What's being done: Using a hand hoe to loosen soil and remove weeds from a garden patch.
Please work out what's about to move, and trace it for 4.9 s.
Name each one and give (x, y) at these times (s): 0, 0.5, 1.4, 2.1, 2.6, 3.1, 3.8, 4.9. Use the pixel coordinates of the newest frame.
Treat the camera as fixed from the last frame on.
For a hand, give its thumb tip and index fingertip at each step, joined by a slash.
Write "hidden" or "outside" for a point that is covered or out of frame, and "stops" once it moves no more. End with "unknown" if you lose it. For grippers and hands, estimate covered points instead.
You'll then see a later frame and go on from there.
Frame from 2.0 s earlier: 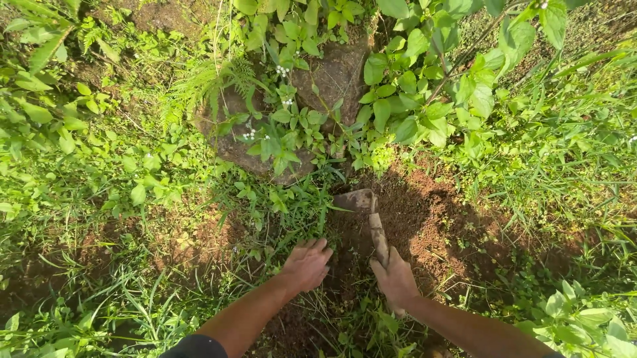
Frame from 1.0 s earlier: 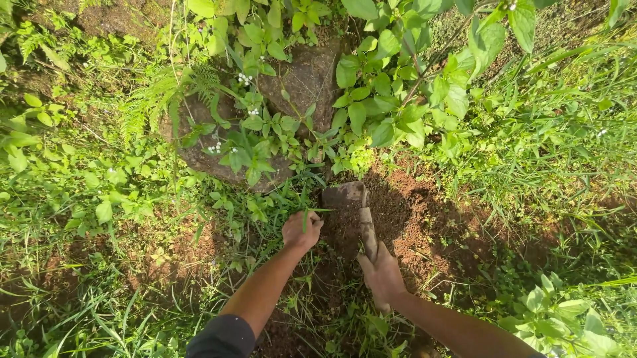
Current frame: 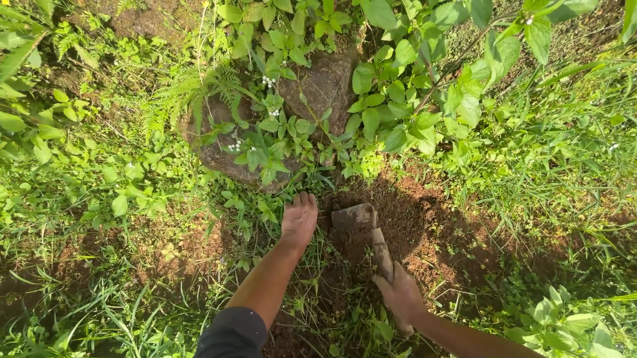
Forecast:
hand hoe with wooden handle: (379, 242) (379, 242) (363, 239) (368, 239) (366, 240) (366, 241) (341, 221) (343, 221)
bunch of grassy weeds: (307, 192) (304, 200) (300, 211) (305, 197) (298, 225) (303, 228) (291, 212) (290, 225)
left hand: (298, 225)/(307, 197) (302, 223)/(313, 204) (315, 239)/(312, 219) (302, 221)/(307, 203) (284, 254)/(291, 235) (302, 226)/(291, 209) (300, 227)/(295, 226) (292, 266)/(303, 245)
right hand: (375, 278)/(382, 276) (376, 278)/(382, 276) (361, 275)/(373, 282) (364, 274)/(368, 279) (364, 274)/(370, 281) (367, 277)/(373, 277) (347, 250)/(355, 233) (346, 254)/(356, 251)

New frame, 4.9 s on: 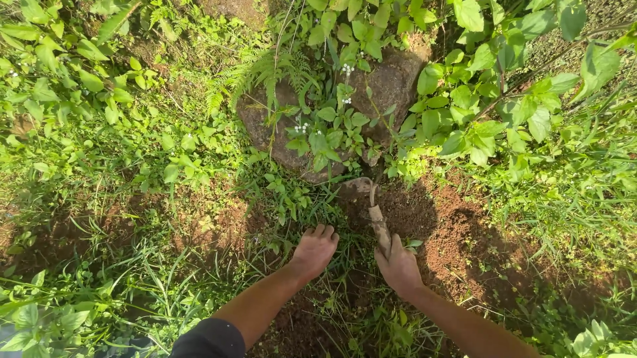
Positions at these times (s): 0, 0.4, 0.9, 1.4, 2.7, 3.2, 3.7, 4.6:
hand hoe with wooden handle: (377, 219) (375, 220) (390, 257) (395, 226) (378, 229) (377, 229) (373, 228) (370, 231)
bunch of grassy weeds: (322, 216) (324, 215) (326, 234) (328, 240) (321, 233) (320, 233) (318, 234) (318, 219)
left hand: (319, 256)/(332, 237) (324, 255)/(337, 235) (339, 265)/(358, 248) (355, 273)/(354, 253) (348, 266)/(346, 251) (346, 268)/(345, 252) (345, 270)/(346, 253) (317, 255)/(327, 234)
right hand: (377, 252)/(386, 250) (374, 252)/(382, 253) (393, 294)/(396, 291) (392, 260)/(400, 259) (378, 264)/(390, 261) (377, 265)/(388, 258) (375, 264)/(382, 262) (371, 266)/(377, 266)

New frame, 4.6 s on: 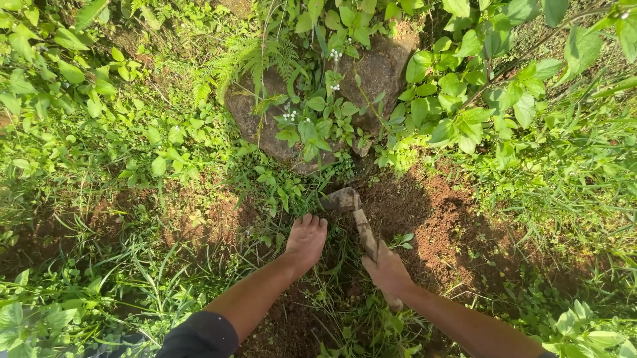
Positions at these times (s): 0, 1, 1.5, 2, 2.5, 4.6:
hand hoe with wooden handle: (362, 223) (362, 224) (373, 267) (393, 219) (380, 226) (391, 227)
bunch of grassy weeds: (311, 212) (310, 221) (321, 242) (332, 249) (332, 240) (328, 231)
left hand: (310, 248)/(320, 226) (313, 256)/(316, 244) (325, 280)/(342, 255) (340, 285)/(338, 257) (343, 275)/(341, 252) (333, 236)/(333, 248)
right hand: (364, 257)/(370, 256) (361, 260)/(371, 257) (383, 304)/(391, 285) (388, 259)/(394, 256) (380, 260)/(387, 258) (392, 265)/(400, 265)

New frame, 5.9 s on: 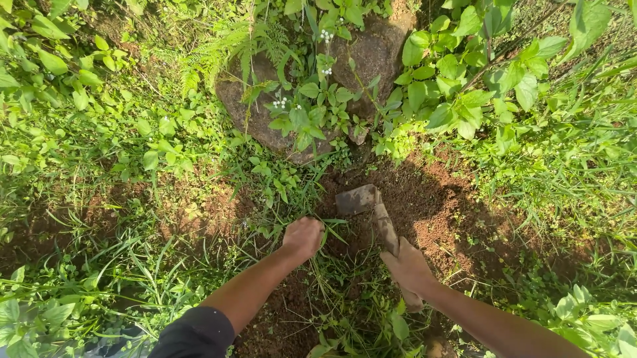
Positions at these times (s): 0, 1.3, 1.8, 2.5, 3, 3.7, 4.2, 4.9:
hand hoe with wooden handle: (382, 217) (379, 215) (379, 213) (383, 259) (380, 212) (360, 222) (374, 267) (366, 221)
bunch of grassy weeds: (323, 227) (320, 230) (320, 230) (314, 240) (315, 253) (309, 237) (318, 245) (318, 237)
left hand: (315, 236)/(320, 239) (314, 239)/(314, 242) (314, 245)/(306, 254) (310, 270)/(323, 269) (313, 266)/(310, 268) (310, 265)/(313, 260) (312, 277)/(338, 264) (325, 267)/(328, 244)
right hand: (382, 254)/(390, 256) (376, 255)/(382, 257) (375, 254)/(383, 253) (389, 298)/(395, 293) (375, 250)/(383, 249) (365, 261)/(369, 258) (386, 306)/(390, 300) (370, 257)/(386, 244)

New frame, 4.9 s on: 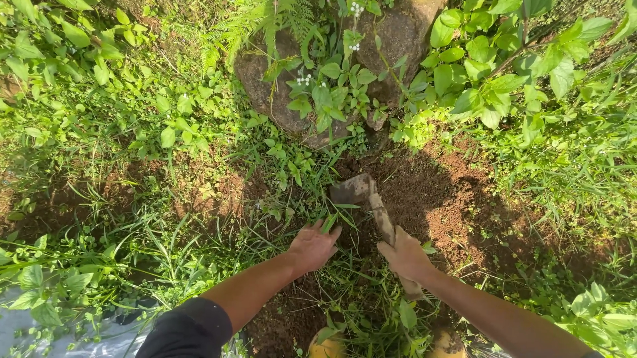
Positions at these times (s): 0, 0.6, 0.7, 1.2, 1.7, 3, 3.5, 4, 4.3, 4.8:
hand hoe with wooden handle: (378, 208) (391, 217) (395, 208) (389, 211) (397, 244) (383, 216) (369, 210) (367, 215) (366, 215) (379, 212)
bunch of grassy weeds: (329, 222) (330, 223) (328, 223) (329, 223) (332, 225) (314, 218) (314, 218) (316, 225) (316, 229) (317, 222)
left hand: (336, 251)/(340, 229) (335, 250)/(340, 231) (333, 251)/(338, 233) (333, 250)/(340, 230) (344, 259)/(349, 240) (315, 249)/(314, 236) (318, 249)/(318, 234) (316, 249)/(316, 237) (316, 255)/(315, 244) (317, 249)/(326, 231)
right hand: (381, 243)/(397, 231) (393, 256)/(400, 257) (392, 248)/(405, 243) (392, 249)/(406, 238) (398, 281)/(406, 285) (382, 253)/(398, 242) (368, 247)/(380, 236) (368, 250)/(383, 237) (368, 251)/(377, 242) (374, 250)/(381, 254)

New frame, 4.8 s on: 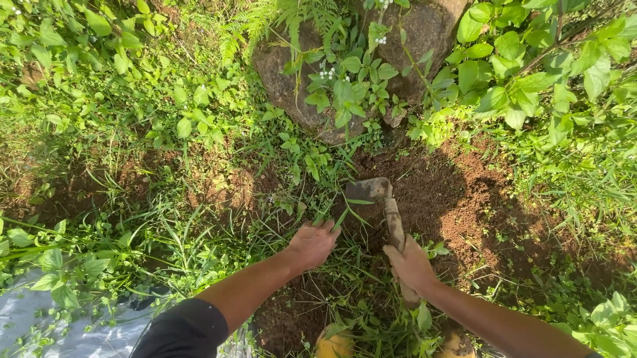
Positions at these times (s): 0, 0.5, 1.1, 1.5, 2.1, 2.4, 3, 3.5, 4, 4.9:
hand hoe with wooden handle: (392, 212) (384, 219) (376, 204) (361, 213) (359, 213) (357, 215) (359, 219) (378, 248) (408, 272) (433, 315)
bunch of grassy weeds: (328, 219) (318, 219) (315, 214) (315, 215) (318, 220) (317, 223) (324, 245) (351, 270) (372, 284) (400, 322)
left hand: (327, 246)/(337, 228) (311, 232)/(311, 225) (321, 226)/(313, 231) (320, 229)/(312, 232) (320, 228)/(310, 231) (321, 232)/(312, 234) (322, 247)/(320, 251) (331, 278)/(336, 272) (341, 282)/(350, 284) (371, 304)/(392, 286)
right hand: (386, 249)/(393, 254) (380, 254)/(387, 255) (368, 238)/(373, 241) (365, 244)/(378, 233) (363, 249)/(378, 232) (362, 248)/(377, 232) (367, 253)/(379, 237) (395, 286)/(400, 279) (419, 312)/(427, 290) (437, 357)/(446, 343)

